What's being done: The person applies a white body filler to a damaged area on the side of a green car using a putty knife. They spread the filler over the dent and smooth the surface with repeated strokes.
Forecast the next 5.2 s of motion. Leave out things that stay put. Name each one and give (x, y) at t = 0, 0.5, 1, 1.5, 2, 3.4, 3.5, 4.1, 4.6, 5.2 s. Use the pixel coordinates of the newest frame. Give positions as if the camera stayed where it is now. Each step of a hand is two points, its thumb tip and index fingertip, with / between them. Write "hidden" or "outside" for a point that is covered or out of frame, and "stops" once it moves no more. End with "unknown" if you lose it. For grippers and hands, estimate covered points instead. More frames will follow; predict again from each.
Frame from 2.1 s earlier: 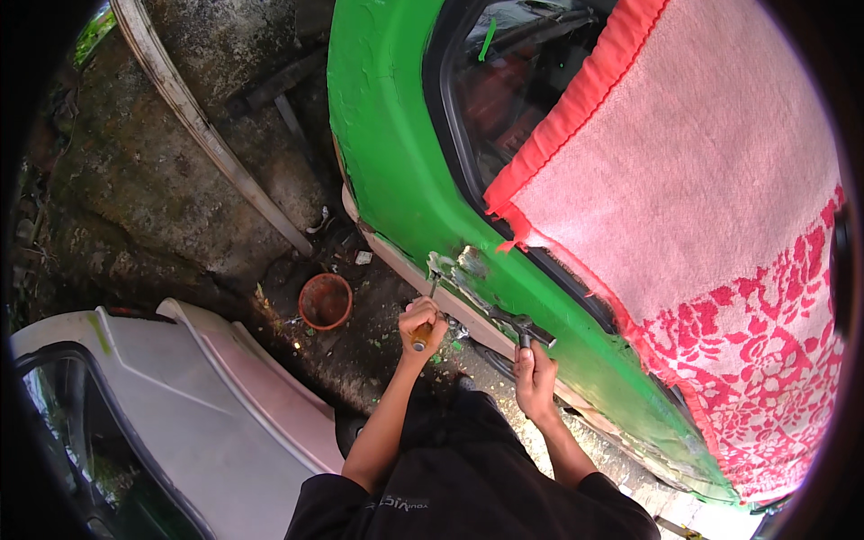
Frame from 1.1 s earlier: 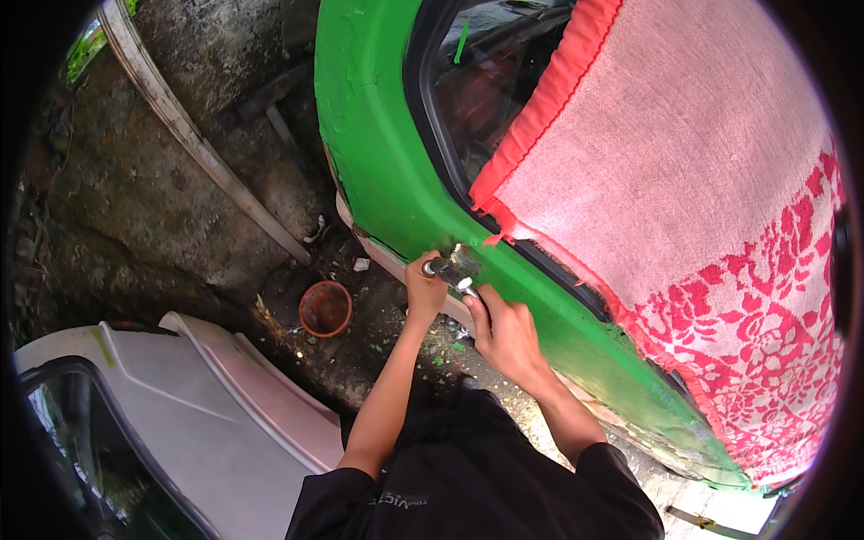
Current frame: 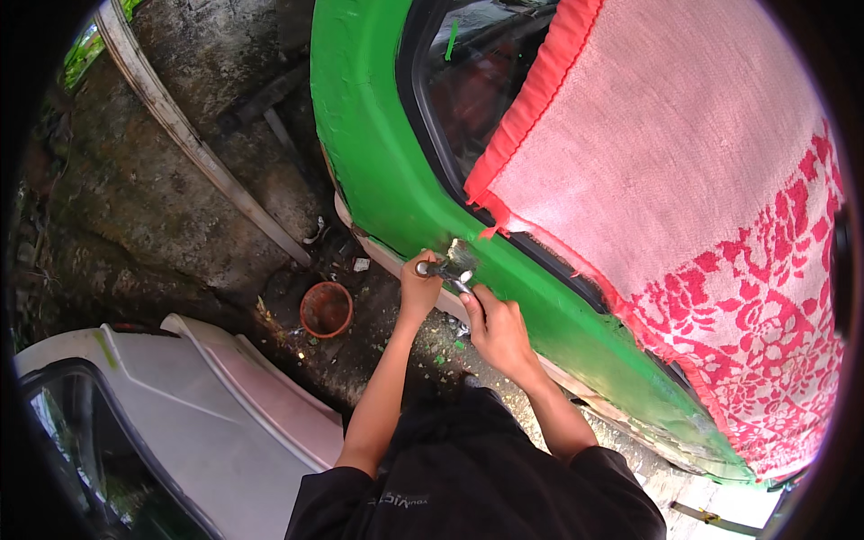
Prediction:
metal hammer with dark handle: (458, 282) (492, 299) (497, 309) (507, 312) (498, 317) (512, 335) (511, 335) (495, 350) (523, 363) (509, 341)
screwdriver with amber handle: (424, 269) (390, 306) (411, 278) (409, 297) (407, 288) (409, 307) (404, 310) (443, 313) (458, 310) (428, 315)
left hand: (441, 270)/(429, 277) (407, 294)/(398, 307) (430, 267)/(413, 282) (423, 279)/(412, 297) (421, 275)/(411, 293) (427, 294)/(414, 307) (423, 295)/(410, 308) (455, 296)/(441, 306) (469, 296)/(455, 305) (439, 299)/(429, 309)
right hand: (469, 297)/(475, 306) (497, 311)/(501, 328) (502, 318)/(503, 337) (511, 323)/(512, 343) (504, 327)/(506, 348) (514, 346)/(510, 365) (513, 345)/(509, 364) (495, 359)/(495, 367) (510, 363)/(506, 370) (507, 350)/(503, 358)

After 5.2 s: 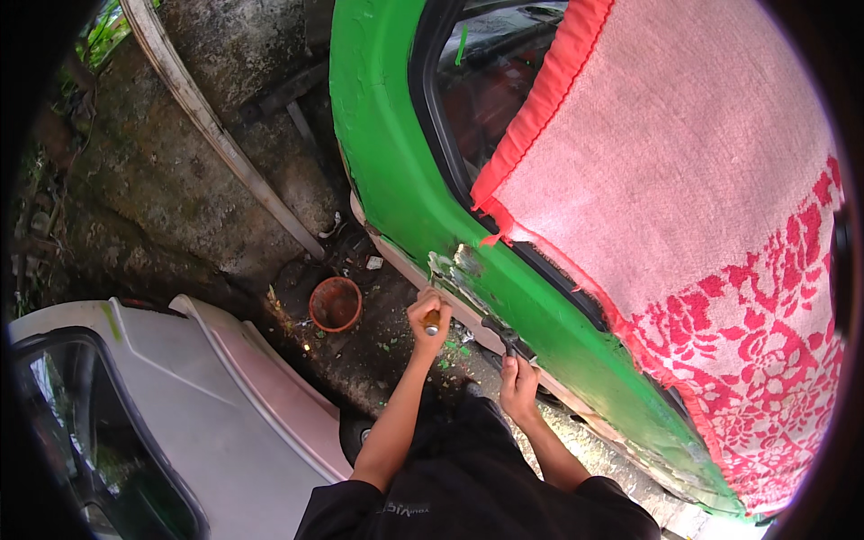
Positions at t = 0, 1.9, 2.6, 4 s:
metal hammer with dark handle: (510, 350) (523, 349) (521, 345) (532, 346)
screwdriver with amber handle: (432, 316) (401, 310) (401, 292) (405, 298)
left hand: (444, 301)/(433, 311) (415, 288)/(409, 305) (415, 278)/(409, 294) (417, 282)/(413, 297)
right hand: (507, 358)/(502, 365) (521, 354)/(513, 368) (518, 352)/(510, 363) (529, 353)/(519, 364)

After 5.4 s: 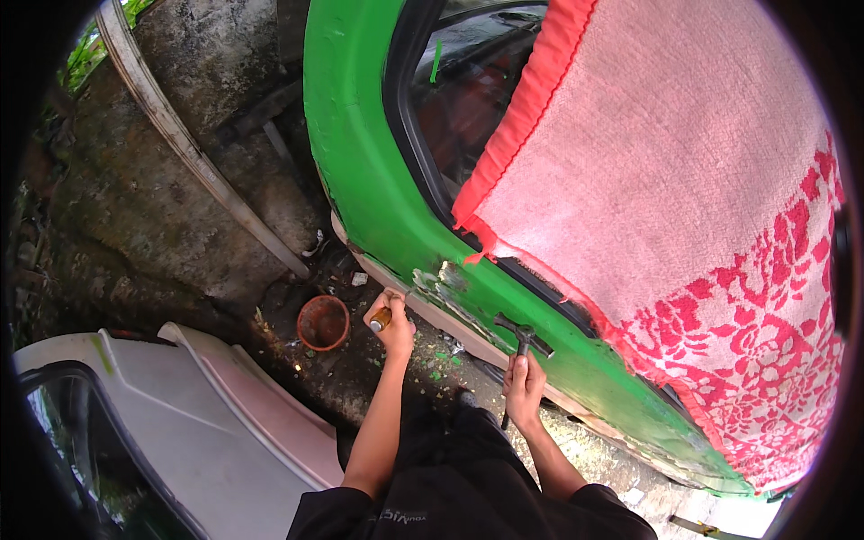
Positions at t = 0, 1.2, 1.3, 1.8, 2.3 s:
metal hammer with dark handle: (522, 348) (404, 344) (403, 353) (358, 376) (346, 363)
screwdriver with amber handle: (385, 315) (376, 355) (375, 360) (392, 346) (442, 306)
left hand: (395, 294)/(393, 311) (400, 344)/(403, 336) (396, 348)/(399, 341) (372, 377)/(372, 368) (340, 357)/(349, 354)
right hand: (522, 356)/(510, 370) (415, 334)/(401, 354) (403, 336)/(394, 353) (387, 335)/(381, 338) (453, 339)/(444, 307)

